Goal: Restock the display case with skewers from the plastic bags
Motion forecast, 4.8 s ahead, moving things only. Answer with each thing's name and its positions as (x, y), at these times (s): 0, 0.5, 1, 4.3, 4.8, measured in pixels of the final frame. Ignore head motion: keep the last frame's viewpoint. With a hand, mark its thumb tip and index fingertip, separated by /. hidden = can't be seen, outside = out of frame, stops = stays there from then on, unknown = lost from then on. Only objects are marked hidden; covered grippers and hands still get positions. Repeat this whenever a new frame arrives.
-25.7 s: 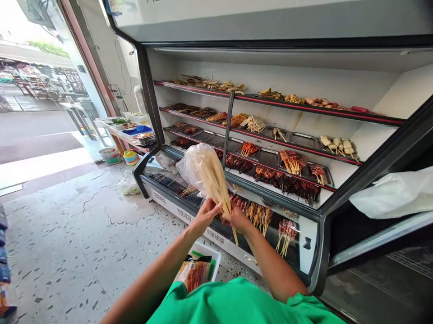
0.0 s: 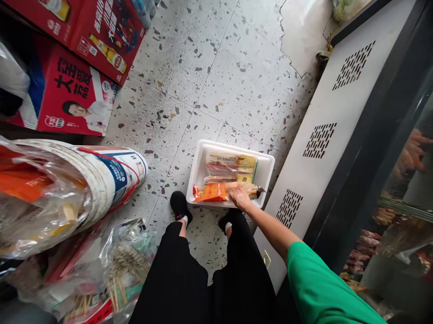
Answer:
orange and clear bag of skewers: (222, 192) (230, 206) (239, 202) (258, 182) (260, 183)
right hand: (231, 195)/(231, 197) (243, 218)/(245, 220) (258, 204)/(257, 206) unknown

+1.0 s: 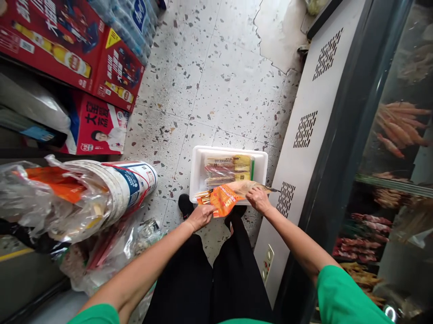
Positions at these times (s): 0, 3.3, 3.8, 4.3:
orange and clear bag of skewers: (229, 195) (246, 176) (247, 177) (241, 182)
left hand: (213, 211)/(218, 212) (225, 183)/(226, 183) (230, 185)/(232, 186) (208, 184)/(206, 182)

